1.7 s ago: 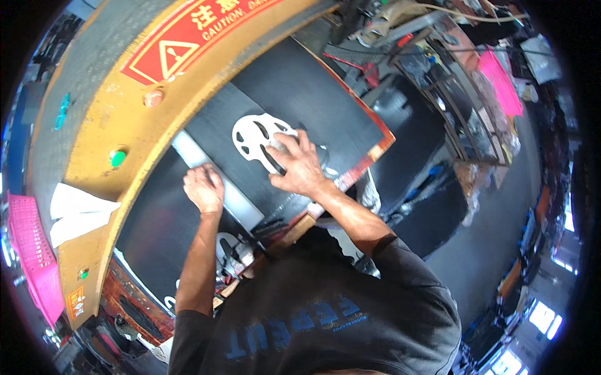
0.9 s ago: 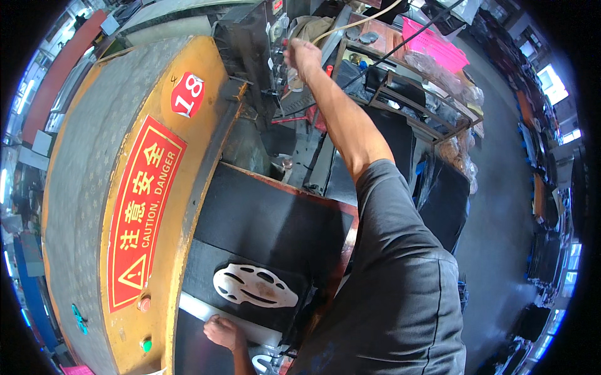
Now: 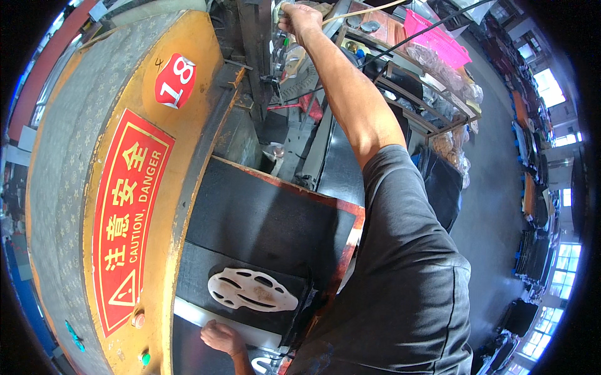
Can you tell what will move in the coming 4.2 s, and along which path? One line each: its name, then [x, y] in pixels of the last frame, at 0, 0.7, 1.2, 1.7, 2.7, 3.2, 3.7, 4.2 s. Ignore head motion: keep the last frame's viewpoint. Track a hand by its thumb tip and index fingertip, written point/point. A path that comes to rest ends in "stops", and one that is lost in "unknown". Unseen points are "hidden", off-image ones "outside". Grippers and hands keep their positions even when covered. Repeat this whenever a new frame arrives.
white sole-shaped cutting die: [252, 291] [252, 291] [229, 241] [191, 343] [186, 364] [185, 363] [181, 364] [180, 366]
left hand: [215, 325]/[212, 322] [204, 319]/[199, 316] [198, 328]/[188, 324] outside outside outside outside outside
right hand: [284, 6]/[282, 11] [245, 254]/[237, 234] [239, 275]/[216, 257] [207, 370]/[192, 357] outside/[179, 367] outside/[184, 374] outside/[183, 373] [187, 361]/[179, 346]

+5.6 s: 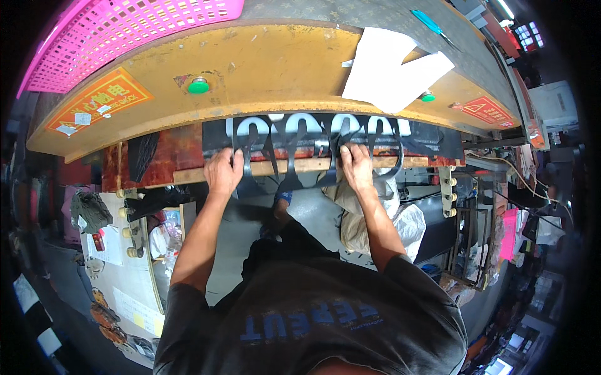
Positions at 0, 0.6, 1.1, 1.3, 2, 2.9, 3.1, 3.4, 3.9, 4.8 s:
white sole-shaped cutting die: hidden [272, 163] [328, 168] [321, 170] [304, 108] [304, 108] [304, 108] [304, 108] [350, 134] [349, 109]
red-brown sliding cutting board: [296, 136] [307, 186] [307, 186] [307, 186] [323, 137] [304, 100] [309, 105] [323, 119] [319, 148] [326, 116]
left hand: [237, 152]/[232, 154] [257, 198]/[256, 202] [272, 220]/[264, 225] [273, 218]/[264, 225] [275, 172]/[272, 166] [277, 112]/[274, 108] [276, 130]/[274, 122] [289, 127]/[288, 125] [301, 172]/[300, 171] [295, 122]/[294, 120]
right hand: [344, 149]/[347, 145] [266, 195]/[270, 161] [317, 201]/[325, 169] [312, 209]/[319, 180] [389, 124]/[403, 116] [340, 112]/[344, 103] [346, 128]/[349, 121] [313, 124]/[325, 101] [357, 146]/[353, 126] [366, 117]/[380, 104]

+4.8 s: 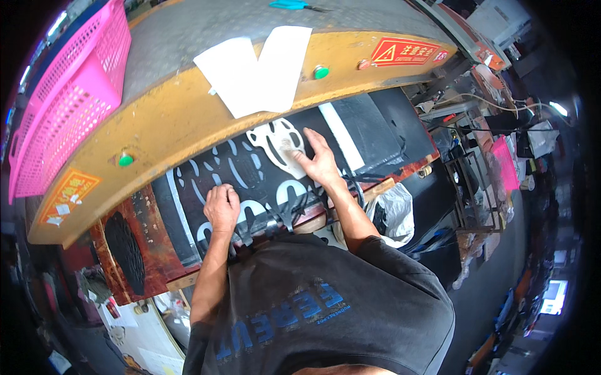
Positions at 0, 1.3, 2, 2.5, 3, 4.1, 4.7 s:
white sole-shaped cutting die: [281, 146] [274, 126] [313, 163] [321, 144] [315, 143] hidden [318, 152]
red-brown sliding cutting board: [254, 173] [248, 153] [262, 192] [262, 192] [262, 192] [293, 205] [267, 204]
left hand: [230, 190]/[230, 188] [244, 189]/[243, 193] [293, 214]/[288, 218] [290, 211]/[285, 214] [287, 207]/[283, 212] [285, 235]/[281, 232] [296, 243]/[290, 242]
right hand: [294, 154]/[305, 130] [296, 165]/[297, 162] [311, 173]/[307, 155] [319, 166]/[324, 142] [313, 168]/[316, 144] [336, 222]/[336, 217] [339, 224]/[340, 217]

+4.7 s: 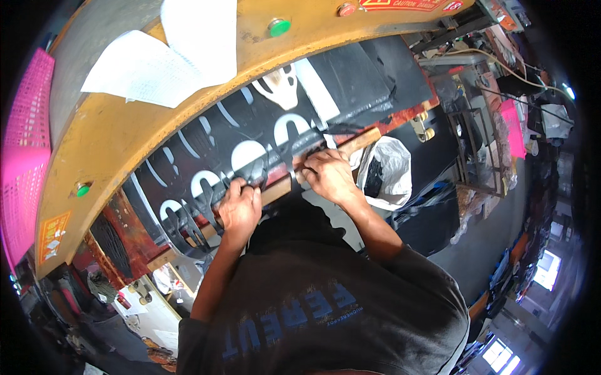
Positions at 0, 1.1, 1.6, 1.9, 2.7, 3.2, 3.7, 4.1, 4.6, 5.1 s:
white sole-shaped cutting die: [277, 86] [269, 77] [265, 73] [267, 78] [267, 78] [267, 78] [312, 140] [388, 149] [434, 198] [430, 191]
red-brown sliding cutting board: [221, 150] [208, 121] [208, 121] [214, 123] [236, 157] [242, 168] [252, 191] stops
left hand: [258, 191]/[252, 191] [242, 152]/[240, 149] [234, 149]/[234, 146] [238, 174]/[238, 171] [255, 173]/[249, 176] [275, 200]/[267, 195] [322, 200]/[319, 197] [318, 204]/[315, 204] [305, 202]/[302, 202] [296, 198]/[294, 198]
right hand: [307, 168]/[308, 159] [282, 116]/[305, 111] [273, 114]/[294, 105] [276, 115]/[291, 95] [297, 146]/[301, 144] [315, 171]/[318, 169] [312, 171]/[315, 138] [392, 172]/[390, 141] [448, 201]/[431, 185] [444, 196]/[424, 185]

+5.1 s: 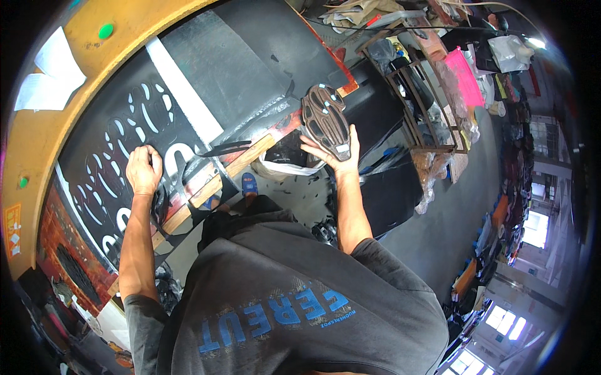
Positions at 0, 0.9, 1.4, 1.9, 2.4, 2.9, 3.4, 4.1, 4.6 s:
white sole-shaped cutting die: [327, 121] [350, 105] [249, 68] [225, 78] [225, 78] [231, 78] [228, 77] [315, 105] [318, 128]
right hand: [353, 125]/[322, 119] [372, 123]/[339, 98] [254, 92]/[259, 73] [265, 78]/[271, 62] [279, 98]/[275, 93] [218, 59]/[202, 64] [218, 64]/[222, 43] [346, 112]/[312, 95] [352, 135]/[321, 120]

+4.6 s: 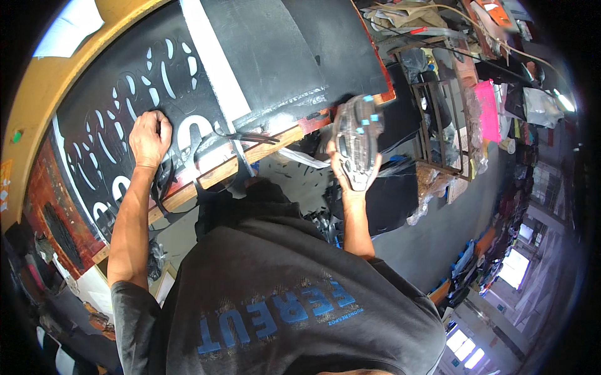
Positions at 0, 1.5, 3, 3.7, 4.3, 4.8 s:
white sole-shaped cutting die: [358, 141] [237, 43] stops
black slotted cut-out piece: [85, 164] [85, 164] [89, 160] [59, 87] [101, 198] hidden
left hand: [163, 119]/[161, 119] [101, 191]/[90, 184] [101, 172]/[112, 186] [109, 165]/[117, 170] [99, 164]/[109, 165] [77, 144]/[83, 147]
right hand: [386, 154]/[358, 129] [235, 121]/[256, 95] [98, 156]/[106, 160] [49, 87]/[53, 81] [123, 224]/[124, 219] [75, 177]/[76, 148]

